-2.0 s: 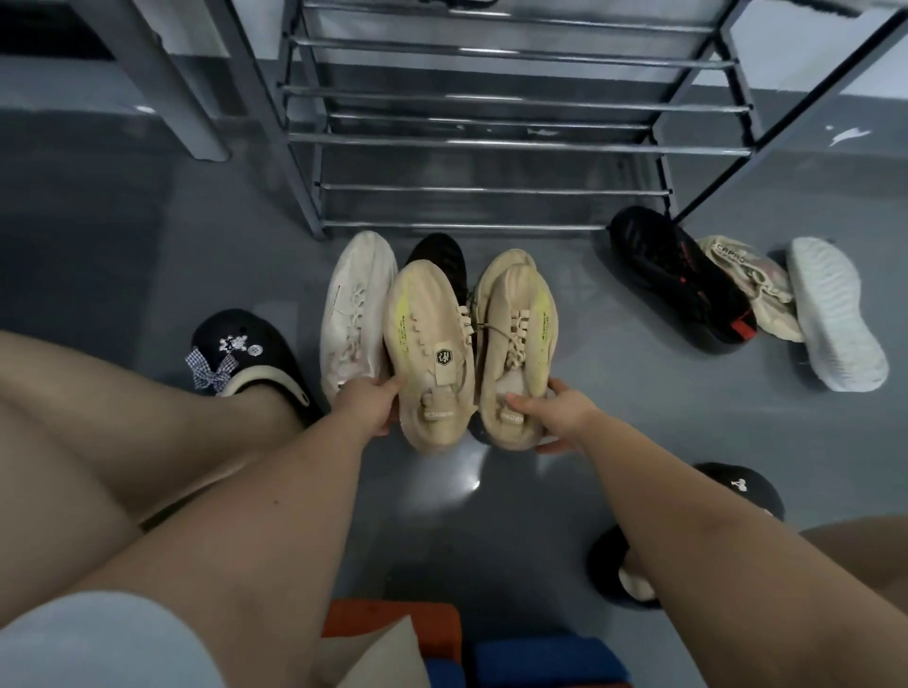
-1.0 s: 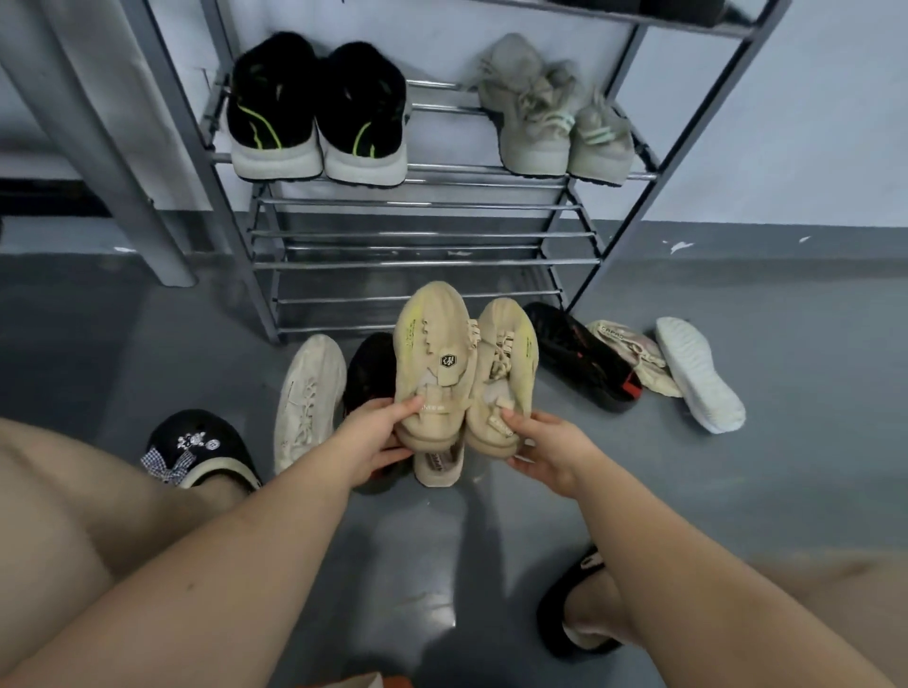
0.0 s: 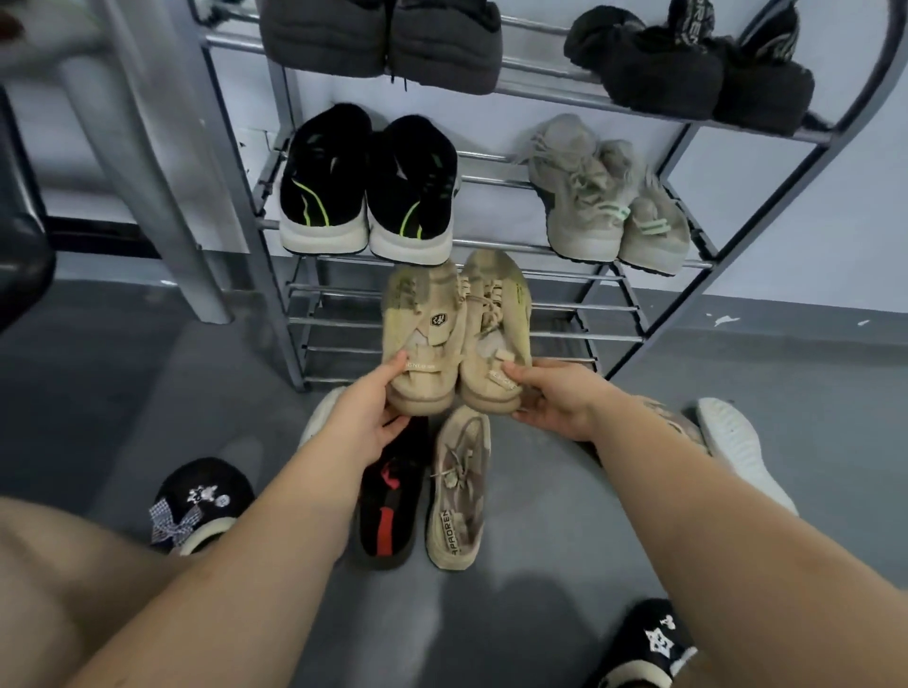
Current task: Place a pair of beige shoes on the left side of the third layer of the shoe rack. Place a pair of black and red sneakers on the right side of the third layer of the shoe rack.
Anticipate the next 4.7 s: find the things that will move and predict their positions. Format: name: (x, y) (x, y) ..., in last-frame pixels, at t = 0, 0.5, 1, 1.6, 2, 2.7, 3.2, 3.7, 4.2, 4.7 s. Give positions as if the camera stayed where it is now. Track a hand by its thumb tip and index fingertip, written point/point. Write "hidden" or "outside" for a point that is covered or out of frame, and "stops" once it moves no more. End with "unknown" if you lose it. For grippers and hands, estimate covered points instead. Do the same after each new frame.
beige shoe with black logo: (423, 336) (346, 307) (334, 301) (336, 294) (345, 291) stops
beige shoe with yellow trim: (494, 331) (412, 315) (402, 311) (401, 303) (399, 291) stops
black and red sneaker: (611, 427) (611, 427) (611, 427) (611, 427) (611, 427) (611, 427) (611, 427) (611, 427) (605, 427) (599, 448)
left hand: (410, 353)/(409, 362) (333, 319)/(340, 327) (348, 341)/(308, 335) (343, 318)/(306, 305) (354, 338)/(305, 318) (561, 453)/(538, 388) (653, 463)/(650, 402) (615, 458)/(618, 414) (607, 475)/(611, 437) (610, 484)/(582, 451)
right hand: (499, 369)/(500, 368) (414, 331)/(412, 326) (387, 326)/(419, 320) (385, 329)/(416, 298) (388, 339)/(418, 312) (612, 478)/(638, 410) (750, 478)/(749, 410) (674, 484)/(681, 433) (639, 472)/(657, 442) (632, 479)/(633, 467)

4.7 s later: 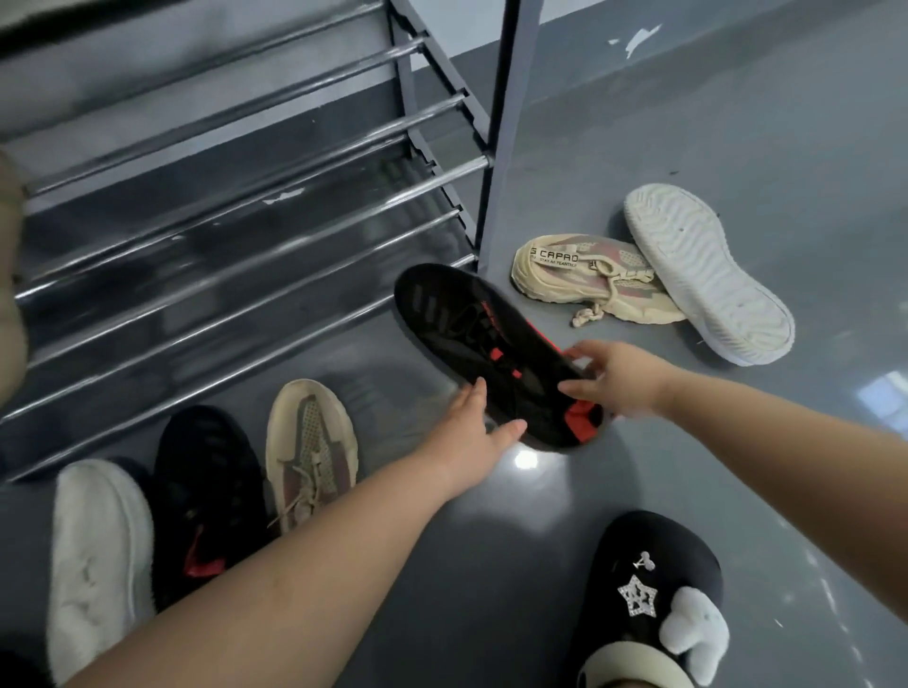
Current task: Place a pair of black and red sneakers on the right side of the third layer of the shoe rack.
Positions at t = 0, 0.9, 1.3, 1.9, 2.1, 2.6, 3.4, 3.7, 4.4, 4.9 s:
black and red sneaker: (207, 504) (207, 504) (213, 526) (230, 532) (229, 540) (335, 541) (202, 391) (191, 291) (270, 189) (266, 181)
black and red sneaker: (499, 357) (290, 510) (287, 500) (290, 499) (302, 502) (470, 528) (370, 343) (332, 247) (406, 160) (396, 155)
left hand: (523, 418)/(478, 370) (276, 580)/(241, 514) (204, 585)/(145, 584) (217, 609)/(213, 587) (205, 617)/(207, 588) (294, 661)/(312, 620) (107, 497)/(152, 473) (123, 353)/(146, 347) (219, 213)/(236, 204) (264, 210)/(210, 198)
right hand: (556, 386)/(557, 359) (328, 581)/(341, 546) (329, 579)/(335, 544) (337, 568)/(343, 536) (345, 562)/(349, 537) (547, 624)/(536, 568) (447, 424)/(443, 427) (380, 299)/(376, 296) (417, 141)/(438, 129) (384, 132)/(429, 133)

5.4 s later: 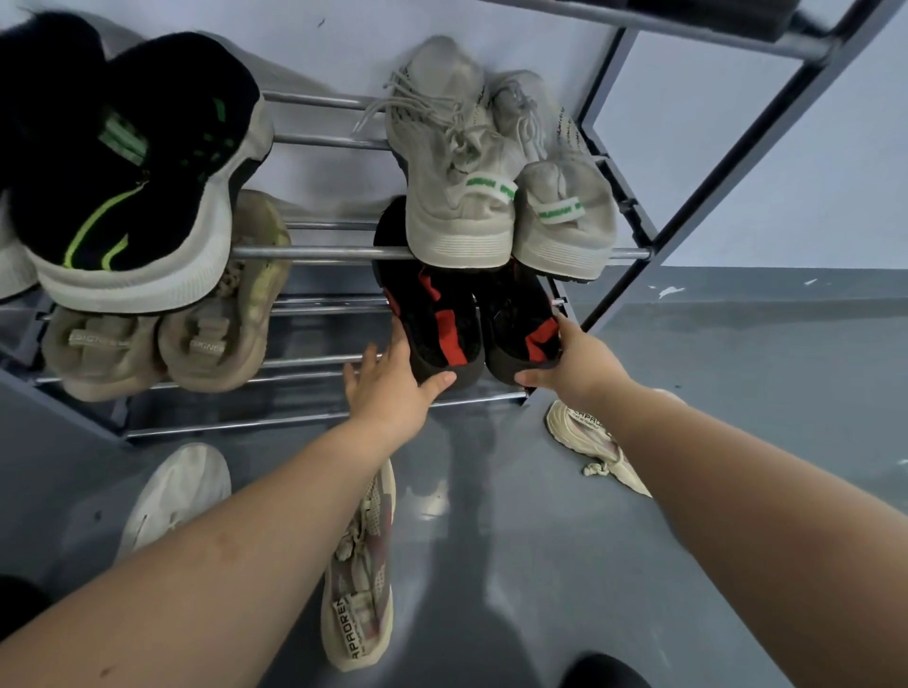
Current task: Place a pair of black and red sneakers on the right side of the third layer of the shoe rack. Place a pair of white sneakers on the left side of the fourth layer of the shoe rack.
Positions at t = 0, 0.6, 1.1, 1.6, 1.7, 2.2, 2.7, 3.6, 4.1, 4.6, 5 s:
white sneaker: (679, 448) (679, 448) (679, 448) (679, 448) (679, 448) (679, 448) (706, 469) (699, 494) (689, 528) (402, 592) (298, 592)
left hand: (450, 364)/(397, 307) (452, 385)/(397, 321) (509, 492)/(507, 386) (651, 507)/(647, 398) (660, 505)/(654, 401) (658, 487)/(658, 407) (632, 471)/(635, 418) (675, 502)/(673, 495) (671, 539)/(657, 503) (387, 611)/(391, 534) (250, 621)/(272, 624)
right hand: (517, 374)/(542, 322) (514, 401)/(552, 313) (550, 517)/(568, 396) (686, 523)/(728, 405) (710, 519)/(759, 407) (751, 510)/(780, 424) (698, 509)/(718, 468) (682, 516)/(672, 526) (665, 510)/(644, 531) (401, 542)/(365, 584) (308, 604)/(285, 607)

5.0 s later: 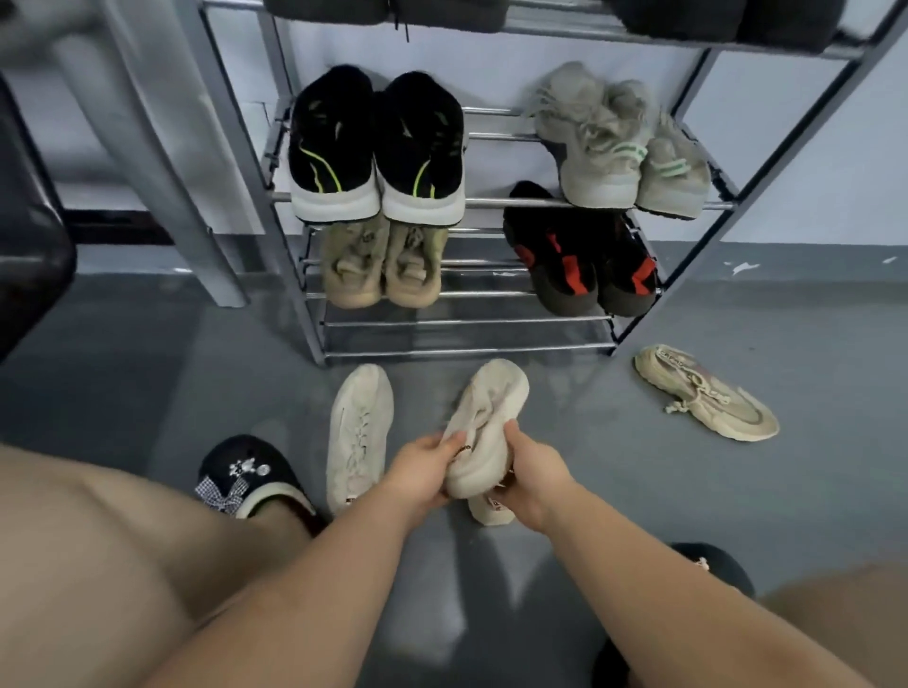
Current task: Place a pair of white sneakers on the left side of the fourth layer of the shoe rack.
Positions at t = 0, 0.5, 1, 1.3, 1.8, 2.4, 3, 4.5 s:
white sneaker: (359, 437) (359, 437) (359, 437) (360, 444) (369, 440) (402, 426) (385, 367) (358, 341)
white sneaker: (484, 427) (451, 442) (418, 430) (421, 438) (430, 432) (468, 420) (446, 360) (414, 345)
left hand: (464, 432)/(472, 441) (451, 465)/(452, 461) (401, 446)/(370, 439) (368, 476)/(324, 500) (374, 469)/(375, 485) (388, 457)/(396, 463) (369, 385)/(378, 397) (363, 360)/(330, 344)
right hand: (501, 422)/(477, 434) (454, 438)/(447, 448) (411, 456)/(417, 459) (413, 469)/(423, 470) (433, 461)/(440, 464) (475, 451)/(482, 443) (452, 376)/(460, 382) (404, 367)/(430, 338)

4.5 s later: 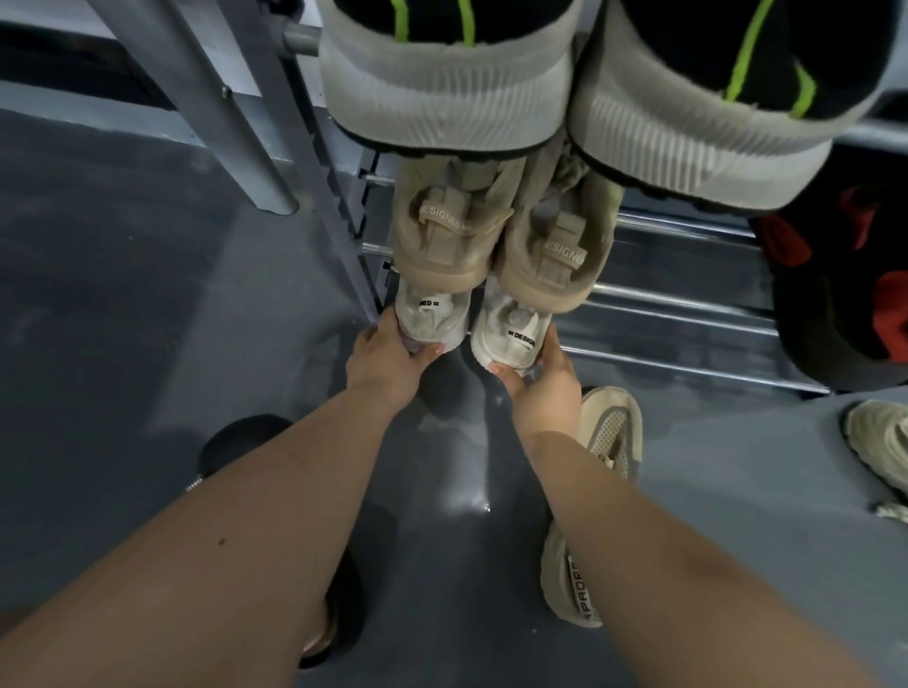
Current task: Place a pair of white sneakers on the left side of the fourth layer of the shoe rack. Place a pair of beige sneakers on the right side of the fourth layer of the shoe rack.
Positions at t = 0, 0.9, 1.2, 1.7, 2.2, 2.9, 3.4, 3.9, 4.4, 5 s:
white sneaker: (512, 326) (516, 297) stops
beige and pink mesh sneaker: (880, 451) (880, 451) (880, 451) (880, 451) (880, 451) (891, 481) (852, 511) (800, 608) (765, 544) (709, 482)
left hand: (436, 340)/(394, 301) (572, 508)/(544, 426) (630, 543)/(607, 453) (890, 586)/(876, 475) outside outside outside (873, 568)/(801, 549) (790, 555)/(737, 546) (723, 536)/(684, 542)
right hand: (493, 364)/(541, 322) (640, 531)/(689, 457) (689, 588)/(733, 510) outside outside outside outside outside outside/(899, 541) (772, 550)/(804, 540)

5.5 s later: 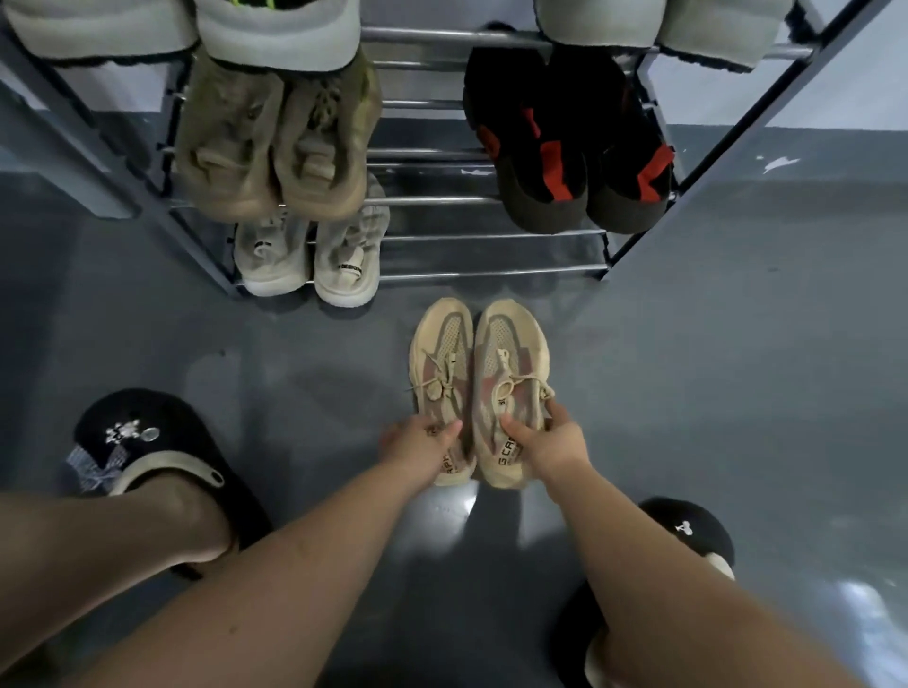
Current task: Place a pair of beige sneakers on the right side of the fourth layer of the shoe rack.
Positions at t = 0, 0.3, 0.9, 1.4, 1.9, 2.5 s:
beige and pink mesh sneaker: (441, 389) (441, 391) (441, 390) (458, 341) (476, 267) (475, 255)
beige and pink mesh sneaker: (511, 392) (510, 384) (514, 391) (538, 341) (545, 279) (539, 272)
left hand: (459, 418)/(444, 426) (443, 424)/(425, 434) (444, 431)/(426, 425) (458, 386)/(448, 377) (476, 279)/(466, 281) (489, 291)/(450, 261)
right hand: (499, 415)/(533, 397) (500, 417)/(519, 401) (509, 439)/(527, 422) (540, 391)/(552, 384) (551, 281)/(554, 280) (524, 298)/(552, 281)

